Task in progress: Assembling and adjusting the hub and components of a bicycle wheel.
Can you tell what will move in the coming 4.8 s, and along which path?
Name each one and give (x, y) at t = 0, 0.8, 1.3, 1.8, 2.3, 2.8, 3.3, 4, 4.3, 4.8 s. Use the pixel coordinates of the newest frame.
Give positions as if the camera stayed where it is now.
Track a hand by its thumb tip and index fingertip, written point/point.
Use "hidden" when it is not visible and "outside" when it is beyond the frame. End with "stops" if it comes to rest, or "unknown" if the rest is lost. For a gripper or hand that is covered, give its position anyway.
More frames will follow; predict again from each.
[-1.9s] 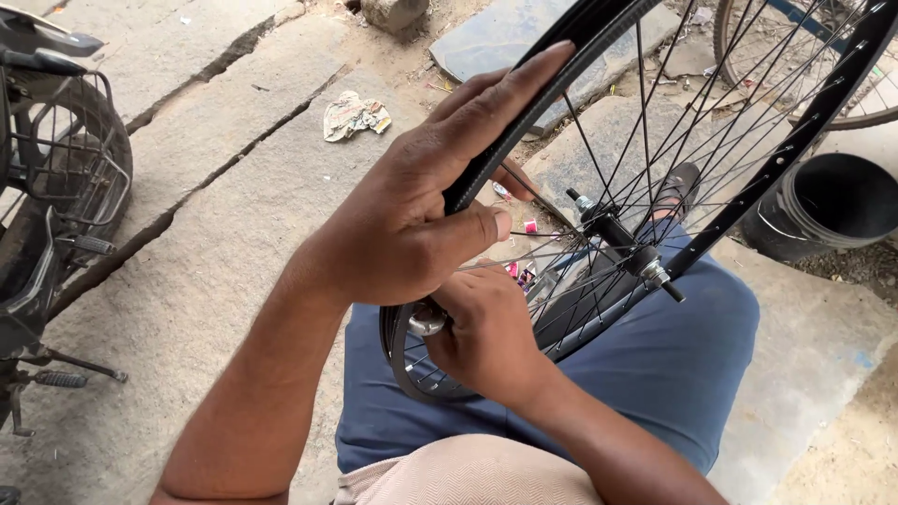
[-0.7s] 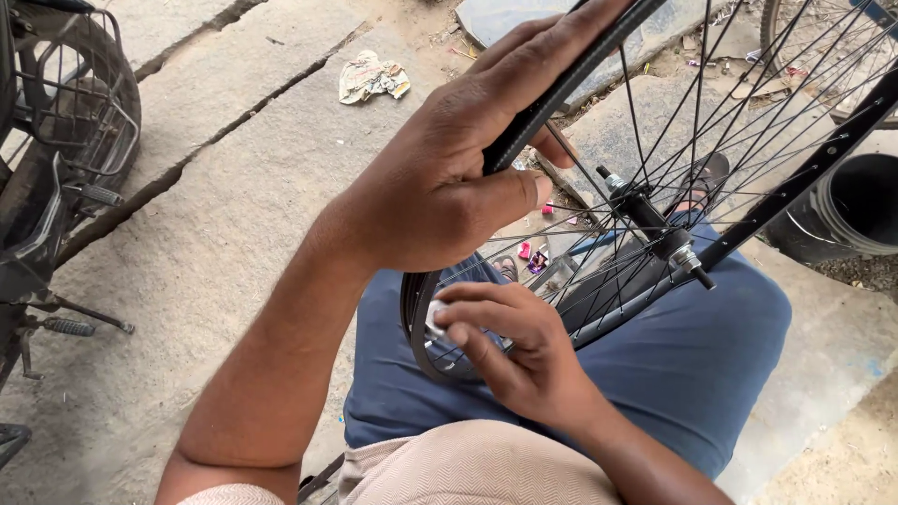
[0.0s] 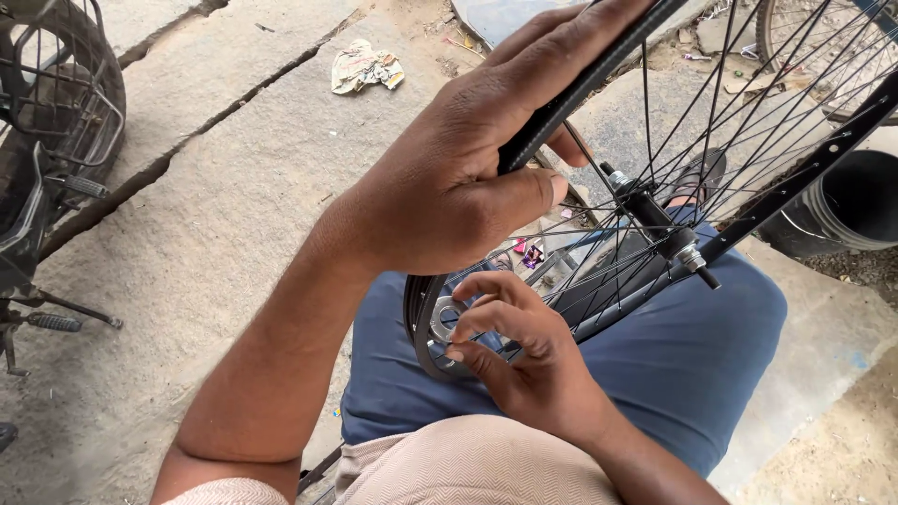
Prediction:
black spoked bicycle wheel: (650, 217) (650, 218) (649, 214) (644, 213) (655, 220) (657, 219) (641, 229) (636, 218) (639, 234) (653, 236)
round silver spoke wrench: (448, 318) (448, 317) (470, 351) (430, 331) (473, 355) (444, 315) (445, 318) (468, 330) (460, 323) (508, 219)
left hand: (397, 268)/(404, 218) (387, 297)/(391, 255) (394, 303)/(397, 263) (384, 325)/(387, 289) (384, 329)/(385, 297) (401, 330)/(406, 301) (506, 164)/(546, 55) (504, 153)/(561, 48) (557, 184)/(578, 37) (460, 240)/(442, 164)
right hand: (448, 357)/(455, 339) (439, 357)/(455, 306) (477, 408)/(490, 367) (434, 344)/(435, 318) (465, 371)/(474, 343) (448, 326)/(444, 307) (446, 368)/(452, 307) (481, 352)/(470, 329) (485, 337)/(464, 322) (497, 226)/(494, 212)

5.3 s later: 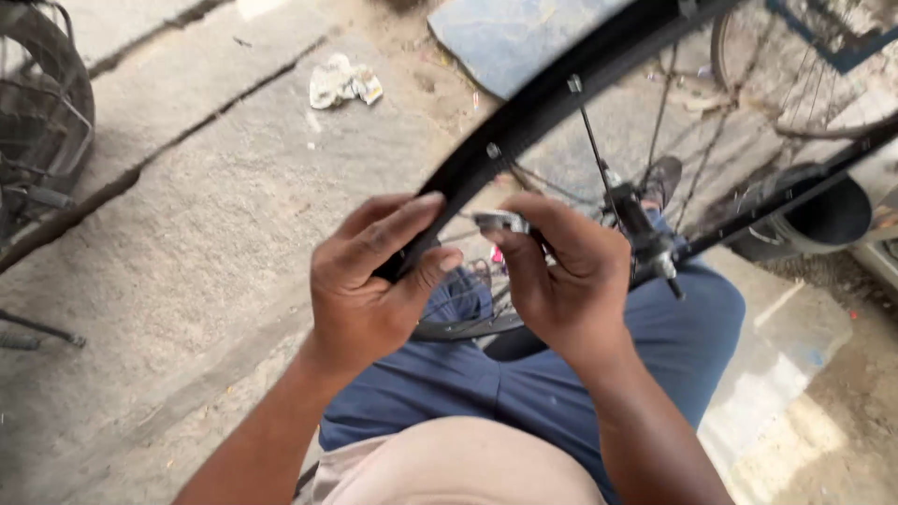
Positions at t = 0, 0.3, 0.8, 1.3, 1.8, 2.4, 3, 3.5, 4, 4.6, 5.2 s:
round silver spoke wrench: (500, 222) (477, 229) (454, 230) (463, 250) (453, 260) (481, 256) (481, 261) (491, 258) (455, 282) (457, 296) (510, 255)
left hand: (458, 259)/(438, 193) (445, 271)/(422, 203) (415, 263)/(419, 207) (421, 294)/(423, 239) (438, 325)/(399, 277) (436, 309)/(421, 263) (423, 316)/(417, 264) (427, 317)/(422, 268) (428, 320)/(422, 268) (445, 331)/(422, 285) (440, 305)/(424, 240)
right hand: (501, 225)/(501, 208) (476, 243)/(488, 208) (447, 239)/(464, 189) (454, 291)/(482, 243) (438, 301)/(459, 233) (486, 237)/(480, 213) (462, 283)/(469, 215) (457, 290)/(493, 219) (455, 295)/(444, 265) (447, 341)/(455, 256) (493, 279)/(511, 227)

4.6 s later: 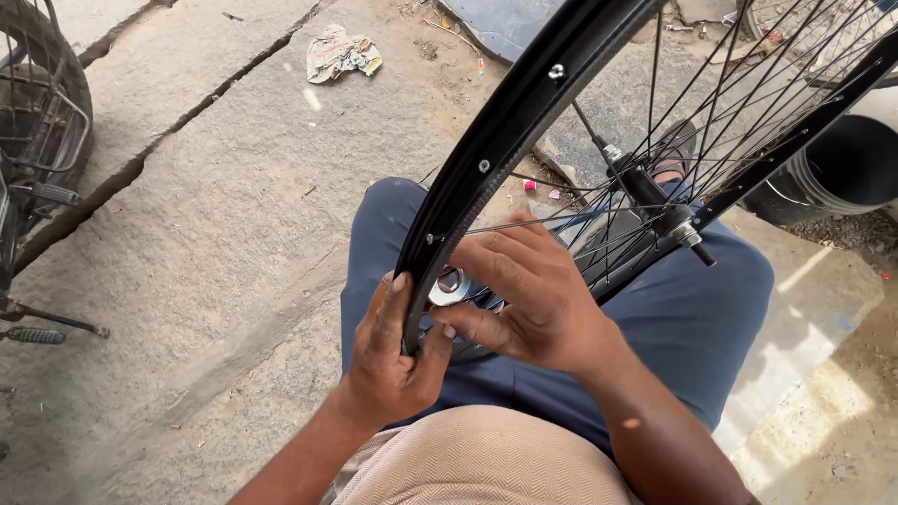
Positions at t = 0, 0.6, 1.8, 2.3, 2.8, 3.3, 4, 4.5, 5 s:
round silver spoke wrench: (448, 286) (503, 239) (453, 255) (453, 260) (452, 261) (470, 273) (457, 274) (502, 243) (438, 253)
left hand: (443, 321)/(409, 277) (438, 294)/(413, 229) (432, 302)/(403, 240) (439, 304)/(409, 245) (440, 304)/(412, 247) (451, 310)/(425, 256) (462, 336)/(411, 298) (450, 310)/(409, 259) (443, 307)/(398, 257)
right hand: (440, 333)/(443, 244) (486, 265)/(502, 209) (446, 298)/(458, 253) (448, 306)/(455, 251) (449, 297)/(452, 241) (468, 318)/(475, 272) (450, 310)/(468, 267) (490, 266)/(500, 233) (459, 260)/(449, 245)

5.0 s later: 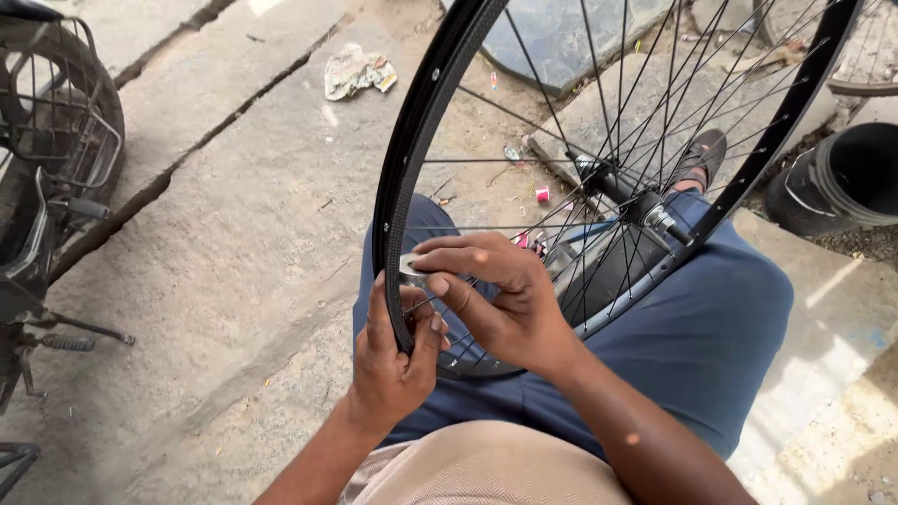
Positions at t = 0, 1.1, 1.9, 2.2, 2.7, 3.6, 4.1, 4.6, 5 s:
black spoked bicycle wheel: (620, 194) (631, 192) (628, 214) (624, 203) (632, 201) (609, 189) (602, 231) (649, 224) (687, 189)
round silver spoke wrench: (414, 267) (427, 272) (454, 304) (453, 316) (450, 322) (485, 315) (494, 281) (507, 237) (531, 206)
left hand: (430, 317)/(379, 270) (437, 322)/(386, 277) (425, 275)/(443, 254) (442, 294)/(458, 289) (435, 278)/(445, 296) (443, 220)/(411, 90) (481, 257)/(479, 109) (422, 230)/(421, 206) (438, 201)/(429, 170)
right hand: (435, 273)/(425, 258) (425, 303)/(431, 267) (443, 332)/(432, 292) (442, 326)/(446, 296) (449, 338)/(450, 307) (473, 322)/(497, 257) (483, 304)/(462, 281) (493, 222)/(493, 202) (500, 237)/(534, 164)

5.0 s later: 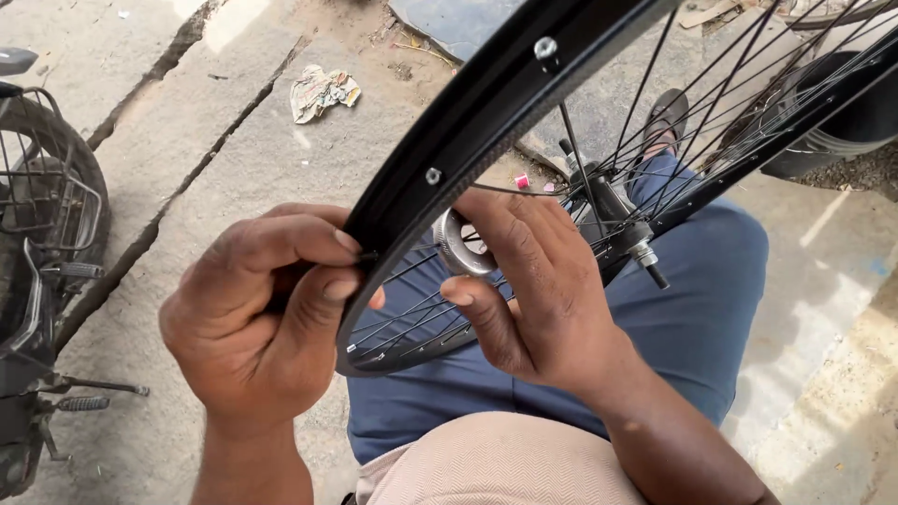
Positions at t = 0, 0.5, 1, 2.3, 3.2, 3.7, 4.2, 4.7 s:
black spoked bicycle wheel: (610, 210) (607, 208) (608, 212) (617, 231) (606, 217) (597, 229) (596, 219) (593, 226)
round silver spoke wrench: (464, 243) (465, 234) (467, 235) (405, 263) (409, 238) (410, 252) (454, 224) (435, 263)
left hand: (353, 267)/(340, 234) (351, 247)/(351, 219) (353, 244)/(344, 218) (352, 306)/(351, 246) (350, 285)/(355, 233) (351, 294)/(356, 247) (319, 299)/(333, 254) (340, 303)/(356, 268)
right hand: (441, 278)/(458, 200) (435, 272)/(474, 188) (438, 274)/(476, 189) (384, 261)/(408, 201) (381, 258)/(398, 195) (394, 322)/(419, 256) (464, 269)/(472, 226) (424, 291)/(436, 246)

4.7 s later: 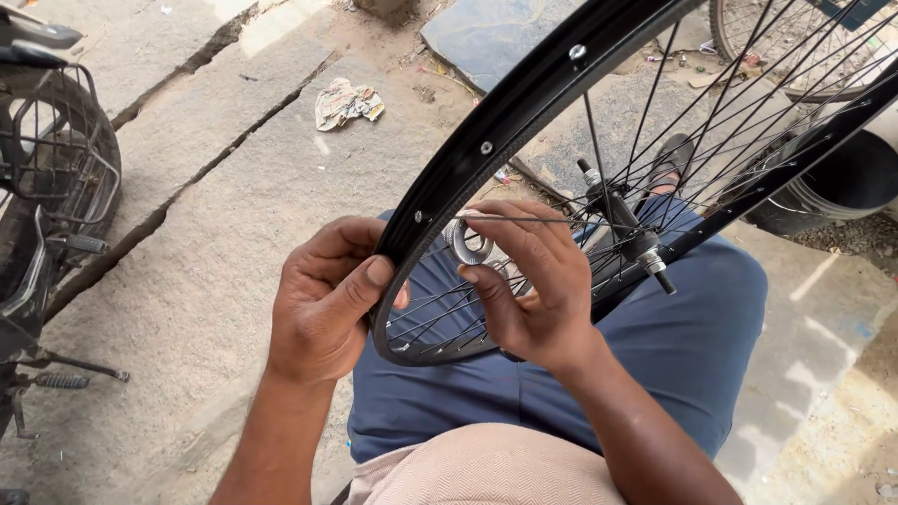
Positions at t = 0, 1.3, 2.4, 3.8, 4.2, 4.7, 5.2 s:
black spoked bicycle wheel: (620, 220) (613, 220) (624, 211) (624, 206) (617, 192) (627, 210) (620, 218)
round silver spoke wrench: (471, 238) (423, 303) (429, 307) (463, 253) (510, 319) (439, 318) (426, 335)
left hand: (378, 265)/(394, 237) (374, 308)/(405, 279) (381, 316)/(408, 281) (371, 313)/(417, 327) (371, 315)/(410, 282) (390, 332)/(403, 280) (386, 326)/(403, 275)
right hand: (456, 265)/(476, 222) (414, 324)/(417, 292) (420, 350)/(421, 292) (466, 277)/(466, 250) (519, 299)/(537, 281) (432, 343)/(428, 298) (442, 325)/(436, 303)

